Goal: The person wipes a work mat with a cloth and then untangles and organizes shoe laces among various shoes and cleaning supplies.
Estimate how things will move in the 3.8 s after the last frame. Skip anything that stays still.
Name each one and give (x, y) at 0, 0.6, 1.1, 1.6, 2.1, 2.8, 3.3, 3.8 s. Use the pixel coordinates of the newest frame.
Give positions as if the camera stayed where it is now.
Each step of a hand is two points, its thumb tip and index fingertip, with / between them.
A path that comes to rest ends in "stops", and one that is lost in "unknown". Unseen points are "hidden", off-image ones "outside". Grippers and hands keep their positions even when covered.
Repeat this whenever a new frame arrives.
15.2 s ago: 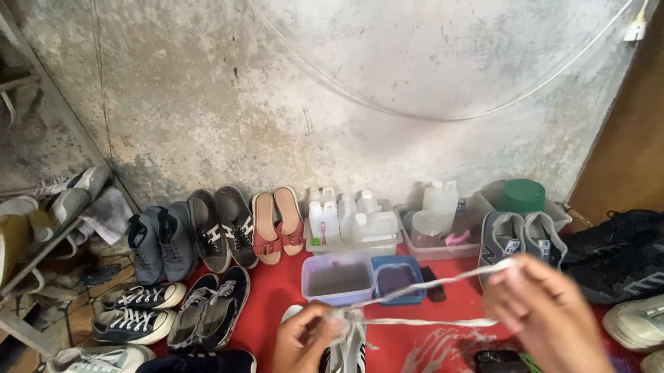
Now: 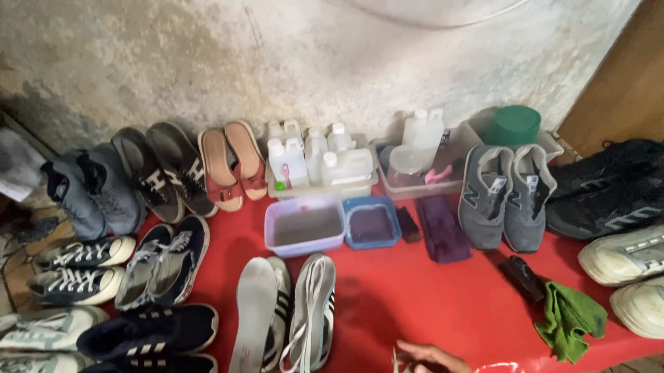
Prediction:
white shoelace: (396, 362) (409, 325) (420, 278) (381, 315) (371, 273) (381, 318) (376, 328) (379, 314)
left hand: (397, 356)/(412, 367) (392, 344)/(394, 358) (359, 280)/(355, 294) (403, 270)/(402, 281) (318, 261)/(334, 260) (341, 301)/(350, 261) (373, 305)/(381, 339) (370, 301)/(375, 338)
right hand: (415, 367)/(399, 345) (442, 320)/(437, 311) (489, 285)/(484, 285) (441, 280)/(421, 246) (396, 280)/(398, 305) (377, 311)/(390, 325) (368, 317)/(386, 330) (380, 310)/(383, 320)

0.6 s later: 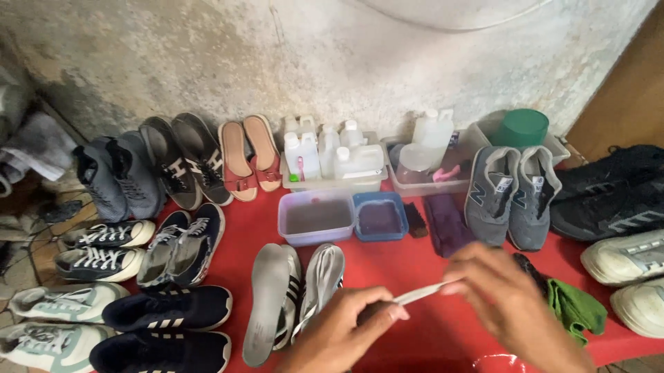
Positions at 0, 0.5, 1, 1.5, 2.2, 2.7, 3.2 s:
white shoelace: (417, 294) (428, 256) (394, 276) (384, 247) (392, 286) (386, 298) (389, 287)
left hand: (401, 308)/(402, 323) (375, 247)/(371, 261) (416, 236)/(414, 248) (336, 235)/(349, 236) (356, 269)/(363, 240) (384, 280)/(389, 312) (380, 278)/(383, 312)
right hand: (447, 291)/(443, 283) (492, 269)/(487, 270) (448, 255)/(430, 226) (408, 253)/(408, 276) (389, 279)/(400, 293) (380, 285)/(396, 298) (391, 280)/(393, 289)

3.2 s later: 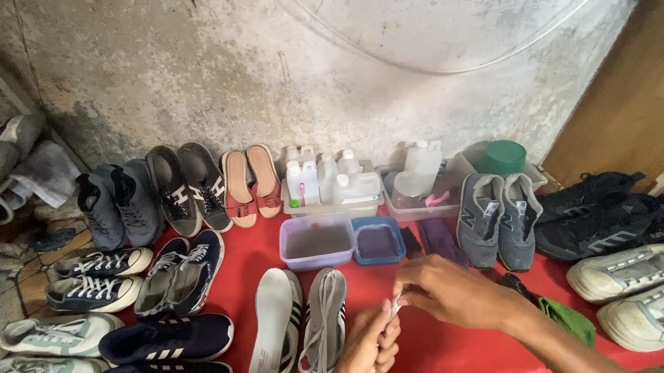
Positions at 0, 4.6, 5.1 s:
white shoelace: (395, 306) (431, 284) (415, 323)
left hand: (385, 297)/(389, 332) (374, 348)/(373, 355) (398, 353)/(383, 346)
right hand: (398, 298)/(401, 307) (430, 280)/(433, 285) (477, 305)/(499, 284)

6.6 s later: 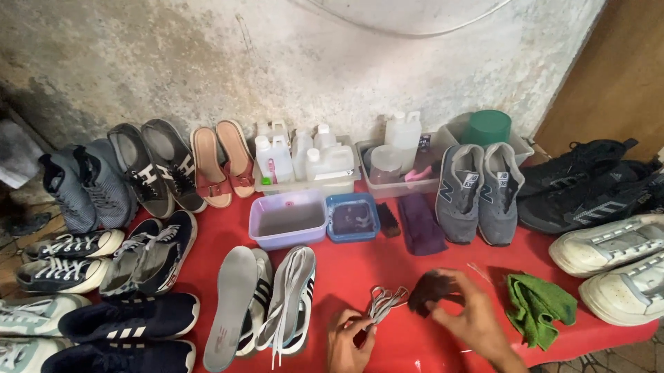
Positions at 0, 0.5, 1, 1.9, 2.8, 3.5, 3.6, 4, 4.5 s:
white shoelace: (384, 305) (366, 325) (373, 317) (377, 312) (380, 309) (377, 309) (387, 302) (379, 312) (382, 306)
dark scrubbing brush: (431, 292) (360, 300) (365, 295) (371, 281) (383, 278) (383, 275) (356, 300) (358, 278) (390, 274)
left hand: (374, 327)/(374, 322) (368, 330)/(371, 326) (368, 329)/(361, 334) (364, 336)/(370, 326) (365, 331)/(360, 341) stops
right hand: (430, 306)/(432, 274) (377, 319)/(362, 293) (377, 314)/(371, 292) (384, 299)/(375, 287) (392, 297)/(390, 274) (390, 297)/(384, 278) (374, 323)/(361, 306) (367, 300)/(356, 306) (399, 292)/(392, 271)

